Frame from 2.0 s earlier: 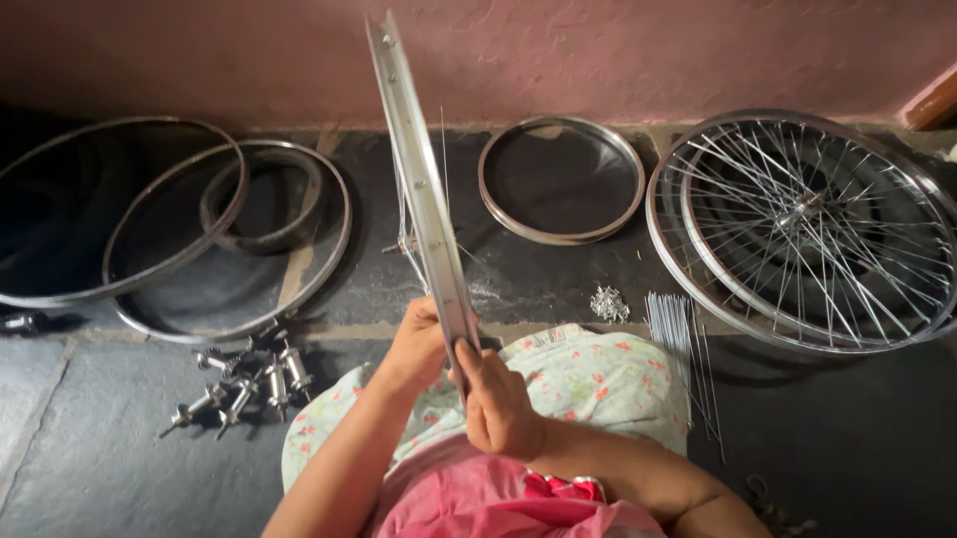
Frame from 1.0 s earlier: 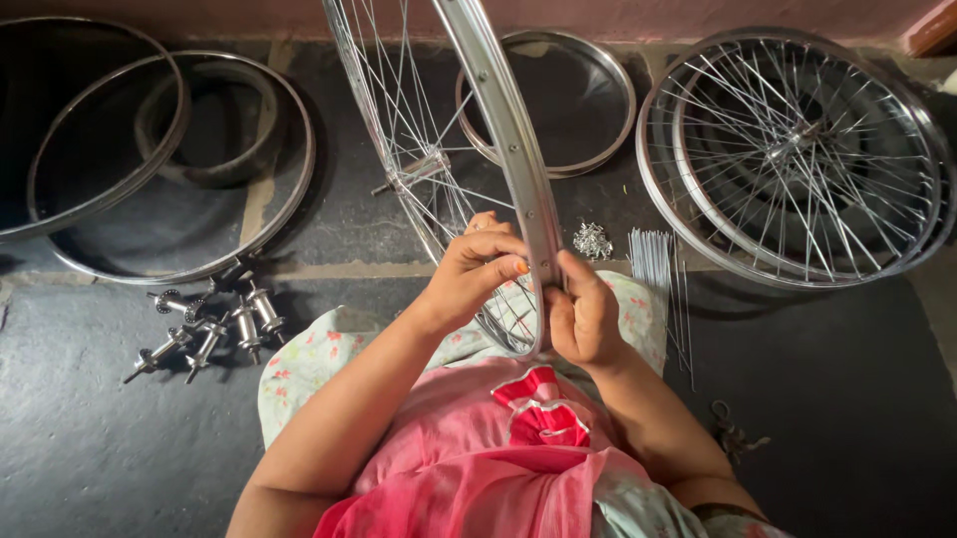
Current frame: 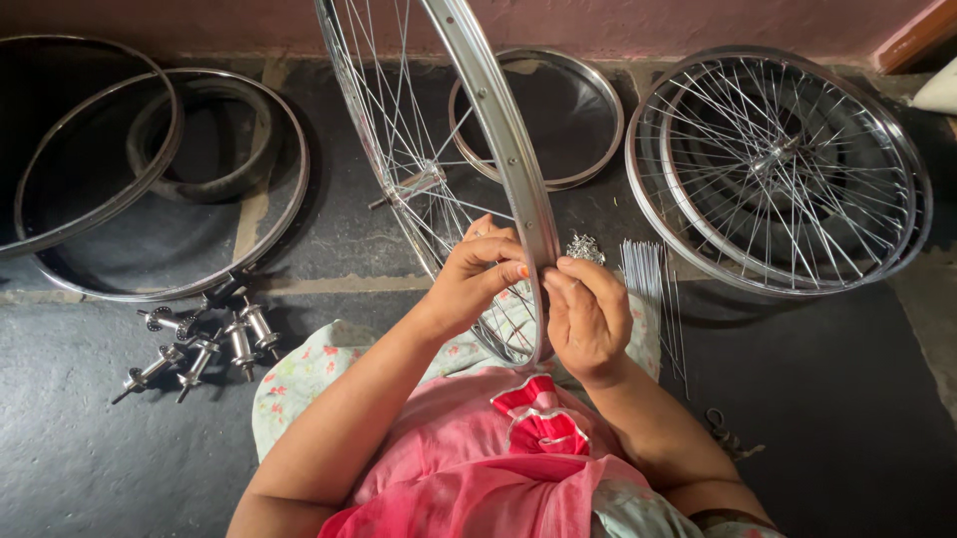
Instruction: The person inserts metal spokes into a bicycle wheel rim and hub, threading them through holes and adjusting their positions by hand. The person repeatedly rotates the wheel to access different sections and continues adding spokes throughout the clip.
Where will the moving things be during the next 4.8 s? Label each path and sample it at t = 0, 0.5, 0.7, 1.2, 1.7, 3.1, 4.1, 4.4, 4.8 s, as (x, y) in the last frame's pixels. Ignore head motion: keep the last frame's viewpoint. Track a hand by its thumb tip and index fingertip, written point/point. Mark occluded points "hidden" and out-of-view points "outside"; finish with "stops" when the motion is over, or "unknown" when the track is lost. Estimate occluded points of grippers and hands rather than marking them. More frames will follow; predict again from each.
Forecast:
left hand: (531, 273)/(532, 274) (525, 273)/(526, 275) (524, 271)/(533, 257) (520, 269)/(529, 244) (524, 278)/(532, 275) (507, 290)/(521, 290) (503, 302)/(515, 302) (499, 290)/(508, 276) (483, 257)/(482, 247)
right hand: (548, 273)/(554, 269) (541, 281)/(544, 276) (543, 300)/(536, 288) (550, 311)/(538, 282) (547, 311)/(536, 282) (539, 323)/(563, 311) (526, 329)/(550, 323) stops

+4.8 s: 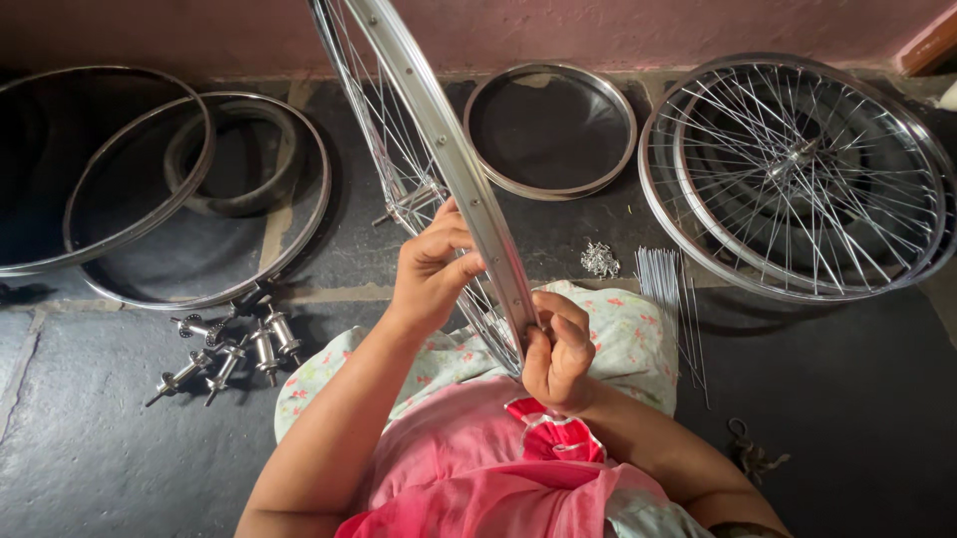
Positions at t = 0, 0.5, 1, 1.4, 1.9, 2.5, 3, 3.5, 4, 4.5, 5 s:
partly spoked silver bicycle wheel: (426, 196) (427, 193) (424, 192) (425, 191) (382, 190) (374, 185) (383, 170) (391, 180) (391, 191) (408, 179) (403, 185)
left hand: (491, 260)/(489, 250) (491, 264)/(509, 254) (474, 209)/(475, 201) (471, 196)/(493, 192) (413, 260)/(356, 170) (312, 273)/(283, 168) (309, 244)/(327, 220) (347, 268)/(353, 258) (348, 294)/(356, 280) (372, 341)/(375, 319) (385, 363)/(372, 330)
right hand: (539, 329)/(560, 319) (542, 331)/(563, 321) (541, 331)/(561, 320) (536, 330)/(553, 321) (436, 366)/(436, 318) (454, 258)/(428, 241) (410, 263)/(391, 256) (366, 228)/(338, 203) (370, 196)/(378, 186) (387, 224)/(381, 217) (382, 223)/(382, 211)

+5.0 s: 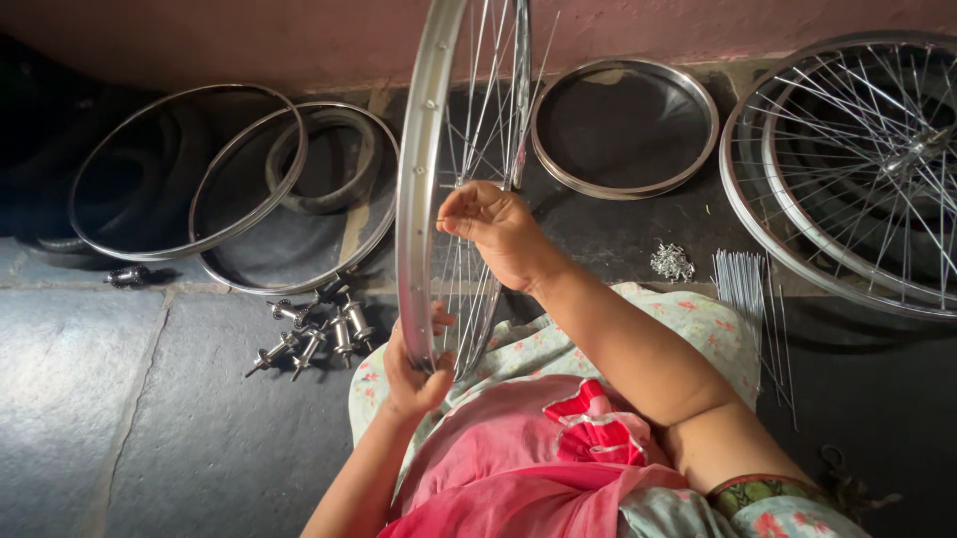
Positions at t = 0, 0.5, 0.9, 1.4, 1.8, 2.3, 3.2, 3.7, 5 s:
partly spoked silver bicycle wheel: (467, 188) (472, 183) (425, 177) (423, 144) (443, 143) (452, 135) (494, 189) (487, 187) (480, 183)
left hand: (445, 352)/(434, 321) (429, 285)/(431, 268) (379, 356)/(365, 348) (371, 317)/(362, 295) (405, 316)/(400, 289) (426, 294)/(428, 268) (560, 278)/(600, 222) (575, 250)/(577, 241) (577, 239)/(586, 234)
right hand: (446, 223)/(447, 212) (463, 237)/(457, 223) (653, 230)/(649, 221) (663, 244)/(668, 241) (668, 241)/(671, 234) (654, 212)/(656, 214) (603, 384)/(606, 372) (598, 380)/(601, 368) (668, 272)/(677, 257)

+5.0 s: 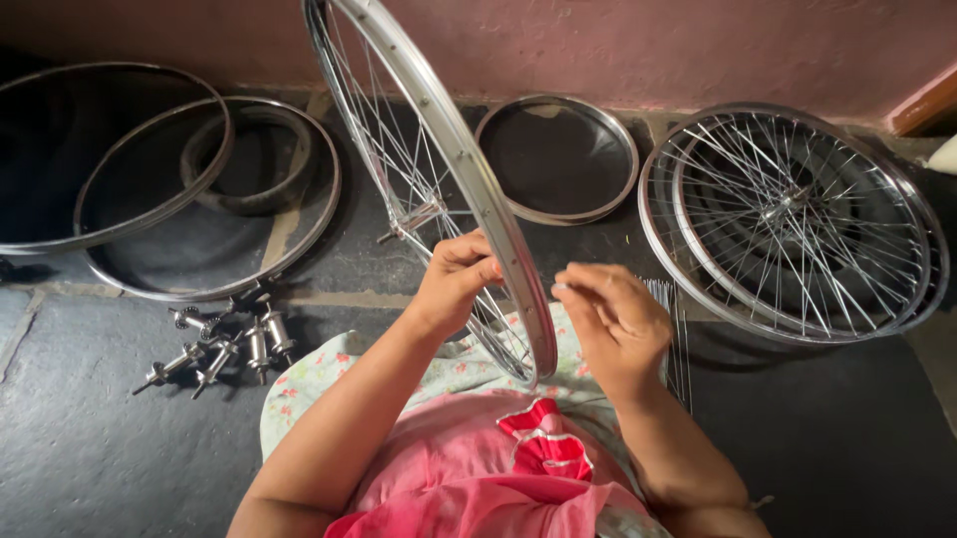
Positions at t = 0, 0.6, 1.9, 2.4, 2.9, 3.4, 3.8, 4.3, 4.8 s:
partly spoked silver bicycle wheel: (428, 214) (425, 213) (417, 206) (418, 209) (415, 207) (411, 207) (407, 208) (408, 209) (414, 204)
left hand: (502, 265)/(510, 261) (503, 265)/(511, 256) (499, 259)/(514, 254) (498, 265)/(507, 254) (489, 264)/(501, 260) (489, 263)/(497, 253) (480, 267)/(494, 251) (485, 271)/(501, 270) (489, 271)/(492, 254)
right hand: (565, 293)/(571, 283) (515, 261)/(517, 251) (526, 287)/(510, 259) (538, 301)/(553, 257) (536, 325)/(566, 281) (533, 333)/(559, 297) stops

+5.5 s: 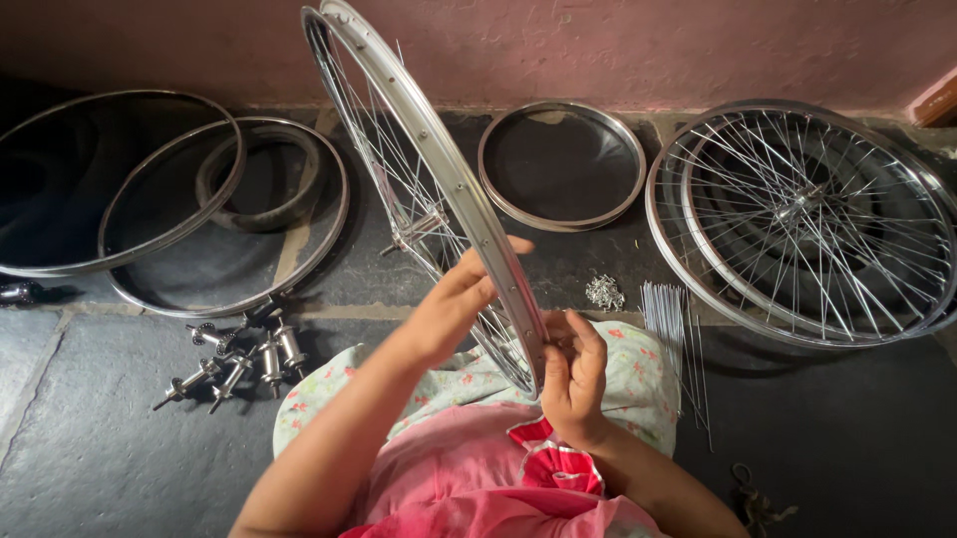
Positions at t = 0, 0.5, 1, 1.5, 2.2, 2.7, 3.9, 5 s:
partly spoked silver bicycle wheel: (426, 224) (423, 222) (426, 220) (434, 217) (372, 229) (353, 221) (388, 228) (395, 219)
left hand: (497, 281)/(519, 256) (445, 204)/(448, 197) (443, 194)/(459, 182) (459, 192)/(471, 174) (373, 314)/(326, 225) (266, 311)/(239, 220) (330, 342)/(317, 259) (367, 360)/(364, 284)
right hand: (550, 350)/(569, 315) (547, 353)/(565, 321) (546, 352)/(565, 320) (551, 350)/(563, 318) (437, 386)/(429, 347) (432, 193)/(447, 169) (372, 257)/(353, 236) (392, 231)/(368, 221)

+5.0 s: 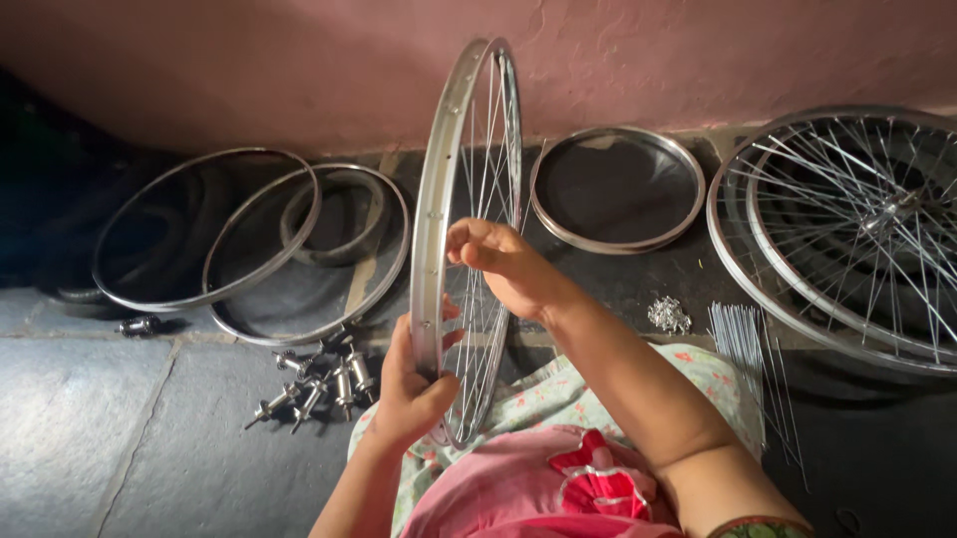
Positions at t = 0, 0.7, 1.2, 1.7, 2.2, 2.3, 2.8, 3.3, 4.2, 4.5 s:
partly spoked silver bicycle wheel: (470, 247) (476, 247) (469, 245) (446, 243) (463, 231) (463, 231) (475, 225) (509, 232) (517, 259) (515, 258)
left hand: (446, 377)/(442, 307) (465, 411)/(440, 359) (449, 308)/(448, 251) (394, 385)/(384, 318) (406, 368)/(399, 298) (408, 360)/(399, 290) (423, 345)/(414, 276) (546, 296)/(537, 243) (578, 312)/(586, 315) (575, 317)/(583, 319)
right hand: (469, 256)/(446, 249) (472, 242)/(463, 239) (474, 262)/(457, 250) (684, 290)/(677, 277) (681, 301)/(683, 301) (681, 299)/(686, 300) (678, 284)/(682, 280) (606, 352)/(602, 353) (592, 459)/(583, 449) (600, 464)/(594, 454)

